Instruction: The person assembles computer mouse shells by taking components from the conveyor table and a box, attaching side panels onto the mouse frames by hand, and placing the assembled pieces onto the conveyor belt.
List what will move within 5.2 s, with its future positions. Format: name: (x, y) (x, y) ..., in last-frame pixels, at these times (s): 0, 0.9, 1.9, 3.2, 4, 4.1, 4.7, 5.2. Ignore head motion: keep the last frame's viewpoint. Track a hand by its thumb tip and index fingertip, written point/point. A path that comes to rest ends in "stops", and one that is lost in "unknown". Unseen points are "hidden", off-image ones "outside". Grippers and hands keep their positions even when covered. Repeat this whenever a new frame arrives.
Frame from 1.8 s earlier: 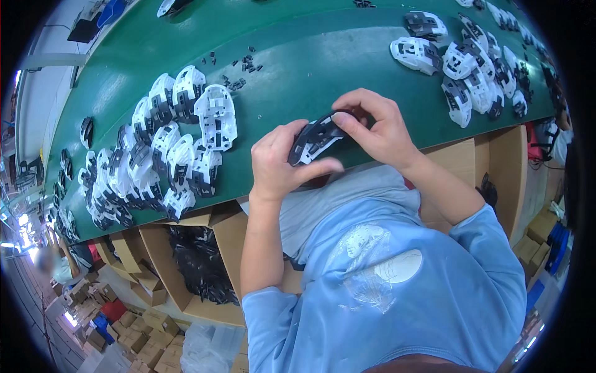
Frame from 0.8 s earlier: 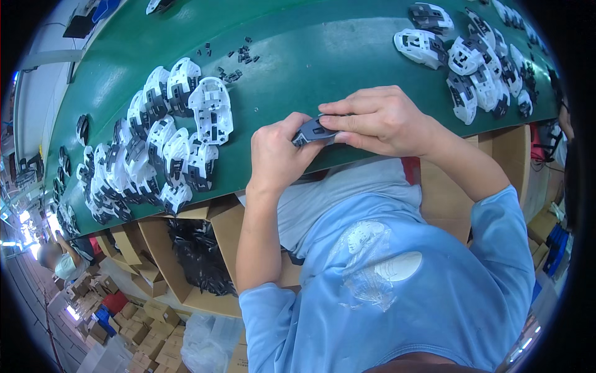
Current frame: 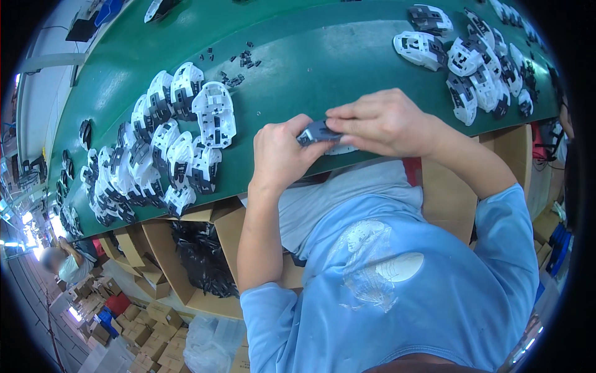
white and black mouse frame: (326, 139) (334, 140) (325, 136) (332, 143) (315, 155) (316, 155) (320, 156) (329, 153)
dark side panel with button slots: (322, 131) (332, 129) hidden hidden (316, 149) (320, 146) (320, 148) (318, 132)
left hand: (324, 140)/(309, 130) (320, 138)/(304, 132) (321, 149)/(312, 116) (328, 157)/(313, 117) (314, 157)/(308, 139) (313, 156)/(307, 140) (320, 156)/(311, 143) (322, 150)/(314, 144)
right hand: (346, 140)/(332, 125) (358, 142)/(339, 126) (343, 146)/(323, 111) (348, 175)/(318, 109) (344, 155)/(330, 140) (347, 154)/(334, 140) (348, 159)/(335, 144) (341, 135)/(332, 127)

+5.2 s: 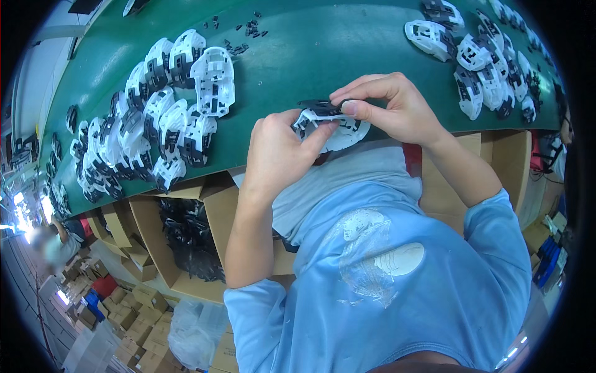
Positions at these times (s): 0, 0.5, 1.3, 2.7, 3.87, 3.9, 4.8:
white and black mouse frame: (332, 131) (329, 132) (328, 116) (345, 92) (328, 105) (328, 105) (298, 122)
plain black side panel: hidden hidden hidden hidden (372, 159) (380, 161) (299, 76)
left hand: (325, 127)/(316, 121) (319, 125)/(313, 122) (321, 138)/(301, 91) (212, 212)/(206, 211) (354, 184)/(363, 149) (362, 185)/(367, 137) (282, 137)/(280, 96)
right hand: (347, 110)/(337, 102) (351, 139)/(336, 115) (350, 138)/(323, 78) (370, 104)/(348, 62) (376, 159)/(365, 146) (385, 151)/(375, 139) (317, 72)/(291, 53)

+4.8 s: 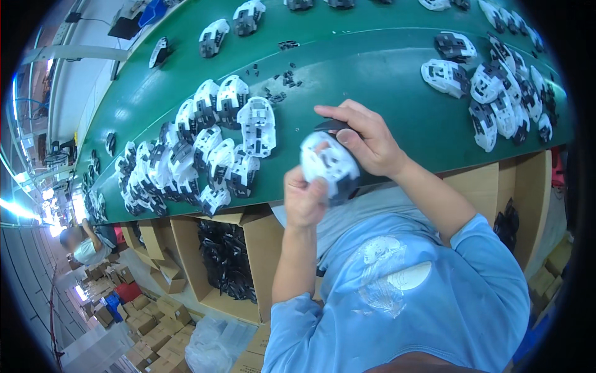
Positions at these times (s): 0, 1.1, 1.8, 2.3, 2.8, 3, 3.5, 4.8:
white and black mouse frame: (330, 166) (307, 161) (309, 156) (321, 163) (345, 150) (342, 152) (339, 153) (154, 108)
plain black side panel: (332, 126) (330, 162) (332, 169) (329, 182) (342, 169) (343, 168) hidden hidden
pair of white and black mouse frames: (248, 17) (248, 17) (248, 17) (248, 17) (248, 17) (248, 17) (248, 17) (200, 34)
left hand: (317, 178)/(316, 141) (272, 165)/(290, 146) (290, 152)/(291, 140) (291, 177)/(289, 142) (349, 169)/(333, 129) (348, 167)/(333, 131) (350, 166)/(334, 132) (225, 51)/(196, 49)
right hand: (345, 123)/(325, 104) (332, 175)/(323, 150) (332, 182)/(322, 156) (347, 197)/(328, 129) (367, 163)/(346, 121) (365, 162)/(345, 123) (370, 165)/(349, 126) (384, 160)/(378, 138)

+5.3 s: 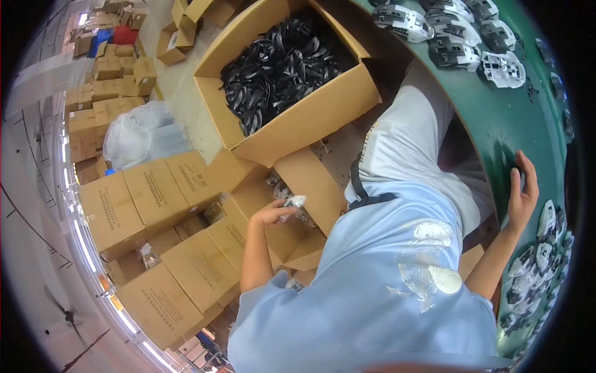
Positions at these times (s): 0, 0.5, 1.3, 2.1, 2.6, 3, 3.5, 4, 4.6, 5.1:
white and black mouse frame: hidden hidden hidden hidden hidden hidden (521, 150) (521, 150) (523, 157) (516, 164)
dark side panel with button slots: hidden hidden hidden hidden hidden (429, 285) (485, 313) (481, 202) (523, 164) (507, 155)
left hand: (295, 207)/(292, 201) (331, 125)/(329, 119) unknown
right hand: (516, 169)/(519, 153) (499, 191)/(506, 177) (494, 234)/(506, 222) (476, 206)/(482, 187) (482, 287)/(485, 284) (428, 288)/(430, 292) (475, 316)/(477, 322) (488, 218)/(503, 202) (523, 183)/(526, 173) (529, 179)/(532, 158)

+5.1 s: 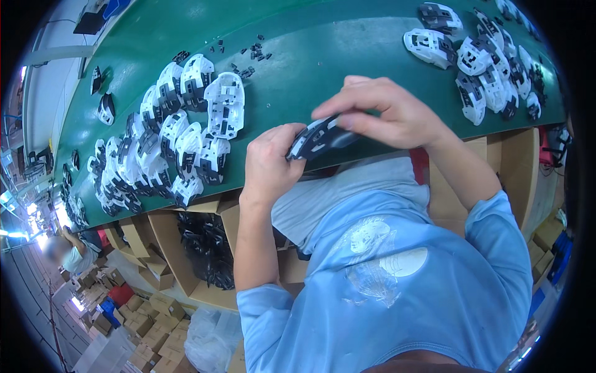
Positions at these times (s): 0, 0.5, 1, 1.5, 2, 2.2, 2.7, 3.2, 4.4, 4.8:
white and black mouse frame: (321, 139) (328, 152) (329, 158) (332, 157) (341, 154) (345, 151) (336, 148) (343, 140) (336, 140) (332, 136)
dark side panel with button slots: (317, 136) (316, 123) (326, 150) (329, 150) (337, 143) (334, 124) (336, 147) (340, 138) (333, 137) (328, 132)
left hand: (301, 143)/(303, 126) (316, 155)/(315, 141) (314, 158)/(319, 141) (317, 162)/(322, 145) (324, 155)/(321, 149) (324, 153)/(320, 147) (318, 154)/(319, 142) (325, 147)/(328, 129) (322, 146)/(326, 130) (339, 145)/(331, 112)
right hand: (347, 116)/(321, 107) (343, 153)/(326, 131) (353, 163)/(334, 149) (355, 159)/(342, 144) (360, 145)/(350, 133) (366, 133)/(355, 123) (366, 149)/(354, 137) (362, 144)/(355, 128) (358, 150)/(344, 139) (360, 147)/(345, 134)

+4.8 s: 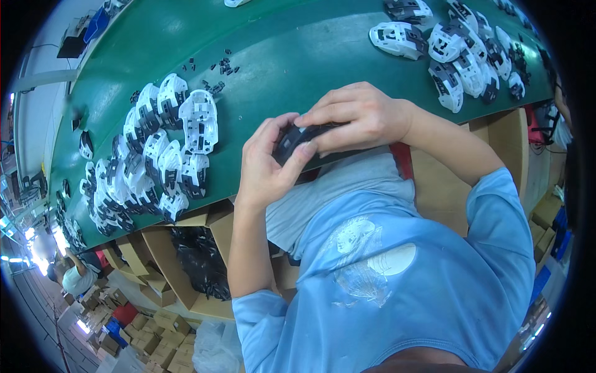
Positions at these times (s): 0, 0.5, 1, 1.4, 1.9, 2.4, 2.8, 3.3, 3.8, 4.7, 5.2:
white and black mouse frame: (303, 142) (304, 126) (325, 96) (337, 93) (295, 119) (308, 117) (290, 119) (280, 130) (259, 141) (254, 140) (248, 148)
plain black side panel: hidden hidden hidden hidden hidden (342, 93) (321, 93) (320, 113) (283, 148) (274, 146) (267, 166)
left hand: (310, 150)/(300, 119) (300, 141)/(290, 104) (211, 237)/(202, 237) (227, 223)/(223, 227) (250, 234)/(241, 241) (313, 130)/(283, 97) (302, 133)/(275, 110) (294, 139)/(261, 105) (225, 199)/(233, 124) (259, 154)/(233, 127) (262, 155)/(228, 127)
right hand: (332, 150)/(314, 138) (325, 131)/(295, 100) (347, 109)/(315, 74) (353, 110)/(327, 68) (293, 223)/(264, 191) (362, 97)/(337, 82) (334, 108)/(328, 96) (333, 106)/(325, 71) (303, 155)/(285, 127) (293, 152)/(282, 127) (285, 171)/(276, 137)

